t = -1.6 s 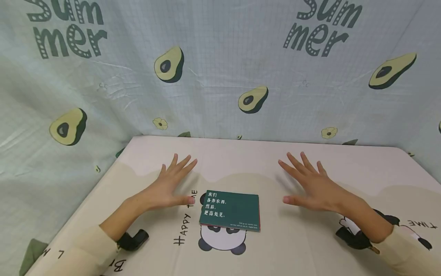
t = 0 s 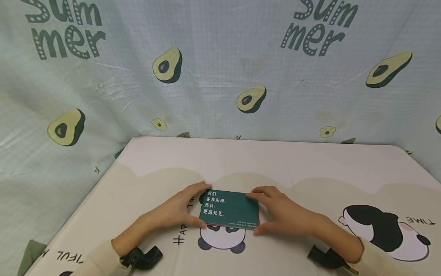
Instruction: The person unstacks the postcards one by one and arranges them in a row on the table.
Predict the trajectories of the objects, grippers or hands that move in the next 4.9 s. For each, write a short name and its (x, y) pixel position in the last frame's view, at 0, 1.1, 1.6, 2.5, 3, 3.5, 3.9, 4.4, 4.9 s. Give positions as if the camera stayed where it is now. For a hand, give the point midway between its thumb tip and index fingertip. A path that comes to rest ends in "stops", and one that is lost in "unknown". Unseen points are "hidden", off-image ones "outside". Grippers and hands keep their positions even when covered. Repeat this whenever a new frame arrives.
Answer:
green postcard with four lines of small white text: (229, 209) (228, 202) (220, 182) (194, 156) (187, 150) (185, 153) (187, 155) stops
left hand: (207, 204) (208, 197) (199, 179) (179, 153) (176, 148) (175, 151) (176, 153) stops
right hand: (246, 212) (244, 207) (239, 191) (210, 164) (201, 156) (198, 159) stops

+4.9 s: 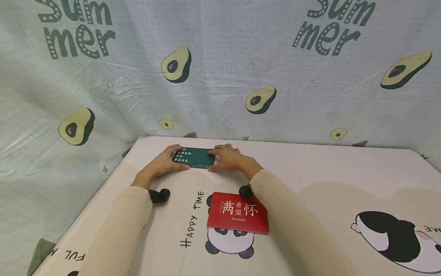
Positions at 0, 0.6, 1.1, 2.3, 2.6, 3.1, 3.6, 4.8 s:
left hand: (182, 156) (181, 155) (186, 154) (219, 201) (220, 205) stops
right hand: (205, 161) (210, 159) (218, 164) (248, 207) (250, 214) stops

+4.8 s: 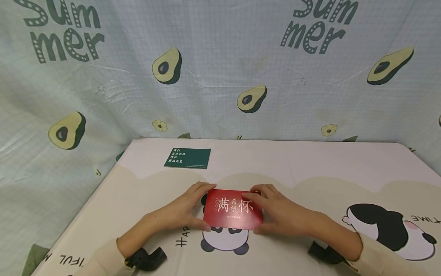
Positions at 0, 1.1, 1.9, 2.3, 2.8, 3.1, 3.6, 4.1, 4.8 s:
red postcard with large white characters: (234, 209) (233, 193) (235, 172) (237, 162) (234, 158) (233, 160) stops
left hand: (212, 206) (211, 194) (213, 174) (215, 164) (215, 160) stops
right hand: (245, 213) (248, 200) (250, 179) (251, 169) (246, 164) (245, 165) stops

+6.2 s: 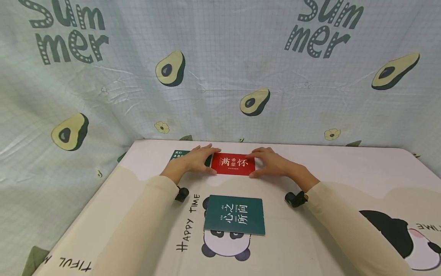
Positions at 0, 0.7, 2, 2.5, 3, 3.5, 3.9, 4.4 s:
left hand: (216, 161) (213, 173) (215, 210) stops
right hand: (245, 167) (254, 172) (251, 216) (252, 217) (252, 217) (253, 216) stops

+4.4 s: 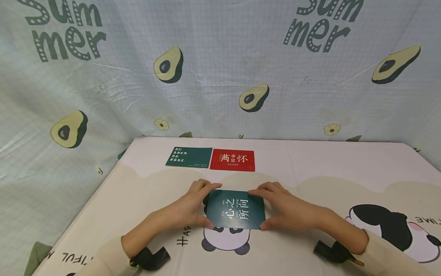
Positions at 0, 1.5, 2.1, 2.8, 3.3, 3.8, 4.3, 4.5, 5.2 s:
green postcard with four large white characters: (236, 209) (238, 201) (242, 197) (258, 177) (272, 157) (284, 154) (282, 161) stops
left hand: (216, 205) (220, 198) (224, 193) (236, 175) (250, 158) (261, 155) (262, 160) stops
right hand: (251, 209) (250, 188) (254, 183) (270, 164) (283, 161) (294, 158) (291, 162) (290, 163) (289, 166)

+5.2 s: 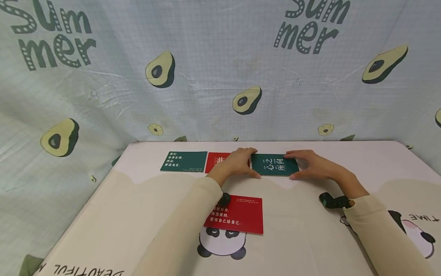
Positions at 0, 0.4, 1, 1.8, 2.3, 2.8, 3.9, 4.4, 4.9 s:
red postcard with four lines of small white text: (234, 215) (234, 215) (234, 215) (234, 215) (234, 215) (234, 215) (234, 215) (225, 219) (226, 218)

